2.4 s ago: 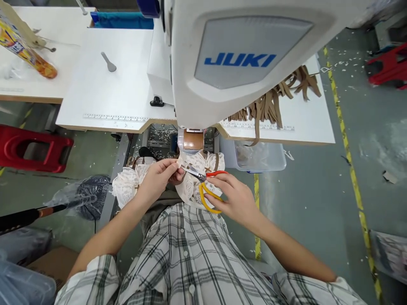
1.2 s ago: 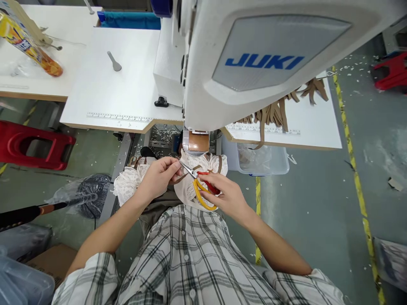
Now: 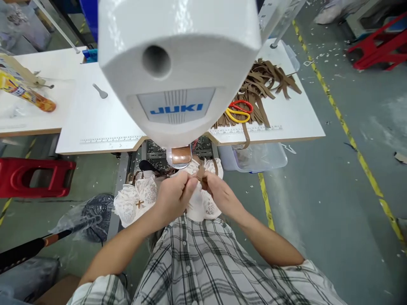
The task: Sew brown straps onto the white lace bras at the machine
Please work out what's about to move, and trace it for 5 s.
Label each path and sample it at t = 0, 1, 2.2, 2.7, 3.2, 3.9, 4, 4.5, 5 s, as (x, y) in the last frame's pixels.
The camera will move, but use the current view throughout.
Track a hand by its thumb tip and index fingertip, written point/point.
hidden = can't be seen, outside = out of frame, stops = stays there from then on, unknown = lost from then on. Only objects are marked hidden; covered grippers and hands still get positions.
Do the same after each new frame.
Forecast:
white lace bra with brown straps: (197, 188) (192, 166) (190, 165) (185, 170) (184, 170) (192, 183) (191, 185) (193, 187) (192, 193)
left hand: (195, 180)/(192, 190) (176, 161)/(179, 153) (173, 160)/(176, 156) (167, 160)/(172, 158) (164, 161)/(168, 157) (195, 201)/(190, 195) (190, 198)/(187, 200) (179, 191)/(182, 188) (171, 198)/(173, 209)
right hand: (206, 179)/(189, 179) (184, 135)/(186, 136) (187, 135)/(185, 137) (188, 144)/(182, 144) (187, 142)/(187, 144) (197, 201)/(194, 200) (197, 214)/(191, 193) (196, 229)/(190, 230) (218, 183)/(220, 181)

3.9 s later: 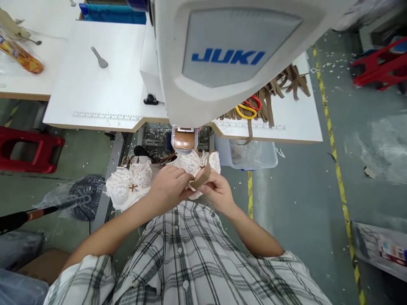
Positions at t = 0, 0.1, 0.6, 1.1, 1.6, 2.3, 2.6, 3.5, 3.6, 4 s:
white lace bra with brown straps: (194, 169) (192, 171) (195, 173) (189, 181) (209, 173) (186, 173) (181, 174) (183, 173) (180, 172) (179, 170)
left hand: (194, 188)/(190, 181) (190, 184)/(186, 186) (181, 175)/(183, 174) (171, 182)/(171, 193) (206, 180)/(211, 191) (73, 131)/(77, 132) (128, 142)/(132, 150) unknown
right hand: (199, 186)/(194, 186) (198, 199)/(193, 179) (194, 214)/(187, 214) (215, 174)/(216, 173) (194, 201)/(195, 203) (220, 178)/(222, 172) (200, 178)/(198, 178) (189, 166)/(189, 166) (184, 168)/(185, 169) (188, 177)/(193, 175)

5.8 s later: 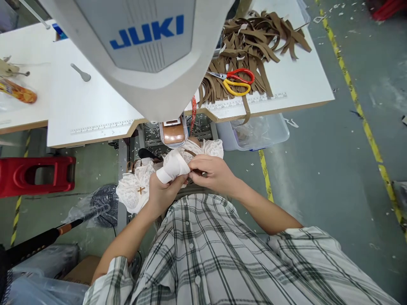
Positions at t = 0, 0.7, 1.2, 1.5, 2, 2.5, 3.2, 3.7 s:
white lace bra with brown straps: (178, 163) (181, 159) (185, 158) (184, 157) (185, 155) (178, 158) (165, 142) (164, 143)
left hand: (186, 174)/(186, 177) (186, 167)/(187, 168) (192, 171)/(191, 173) (194, 170)/(193, 172) (194, 163)/(191, 162) (132, 178)/(156, 149) (171, 162)/(174, 144) (175, 158)/(176, 135)
right hand: (193, 171)/(190, 176) (199, 167)/(198, 162) (198, 171)/(203, 169) (196, 170)/(196, 171) (195, 163)/(196, 168) (192, 157)/(189, 158) (181, 133)/(196, 131) (182, 128)/(179, 133)

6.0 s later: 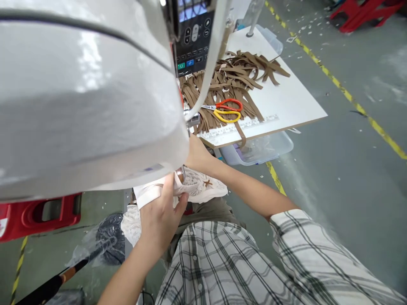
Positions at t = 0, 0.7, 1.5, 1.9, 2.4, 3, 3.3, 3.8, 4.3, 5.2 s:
red and yellow handled scissors: (223, 110) (223, 110) (223, 110) (223, 110) (223, 110) (230, 119) (216, 216) (206, 218) (200, 221) (215, 138)
white lace bra with brown straps: (173, 185) (171, 186) (206, 215) (191, 204) (191, 194) (187, 203) (185, 207) (185, 206) (179, 207) (182, 208)
left hand: (183, 192)/(171, 171) (183, 197)/(161, 172) (198, 230)/(202, 215) (190, 206)/(193, 213) (186, 202)/(188, 214) (172, 204)/(175, 212) (173, 203)/(178, 208) (176, 210)/(180, 213) (170, 209)/(173, 216) (169, 207)/(177, 213)
right hand: (171, 147)/(163, 138) (185, 161)/(183, 155) (196, 225)/(197, 227) (197, 203)/(189, 199) (191, 207)/(189, 207) (229, 123)/(228, 110) (229, 226)/(221, 210) (215, 227)/(205, 214) (208, 232)/(198, 214) (220, 149)/(217, 132)

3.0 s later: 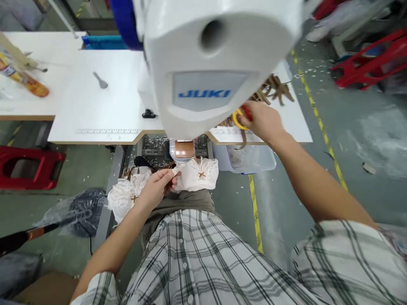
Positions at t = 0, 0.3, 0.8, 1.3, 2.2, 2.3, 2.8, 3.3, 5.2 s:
red and yellow handled scissors: (240, 117) (213, 190) (204, 190) (198, 193) (230, 125) (238, 105) stops
white lace bra with brown straps: (189, 175) (186, 178) (185, 178) (181, 178) (185, 177) (186, 177) (190, 177) (176, 170) (178, 156)
left hand: (176, 172)/(176, 181) (177, 172)/(179, 179) (177, 180)/(179, 183) (173, 176)/(172, 184) (174, 173)/(178, 181) (179, 177)/(181, 185) (188, 194)/(190, 176) (192, 202)/(175, 160) (182, 168)/(179, 146)
right hand: (239, 119)/(240, 109) (220, 200)/(216, 187) (207, 199)/(201, 188) (200, 204)/(195, 188) (229, 136)/(231, 121) (214, 151)/(214, 135) (209, 163)/(210, 168) (195, 157)/(196, 159) unknown

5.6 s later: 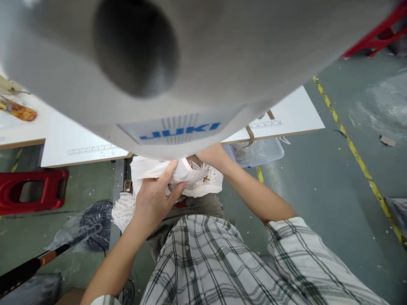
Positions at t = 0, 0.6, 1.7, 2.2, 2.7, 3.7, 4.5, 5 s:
white lace bra with brown straps: (177, 172) (176, 171) (186, 172) (207, 191) (200, 198) (195, 203) (193, 199) (208, 196)
left hand: (182, 184)/(174, 160) (182, 181)/(173, 160) (180, 178)/(172, 158) (202, 228)/(200, 200) (197, 222)/(200, 230) (191, 226)/(194, 241) (189, 220)/(195, 228) (183, 197)/(179, 187)

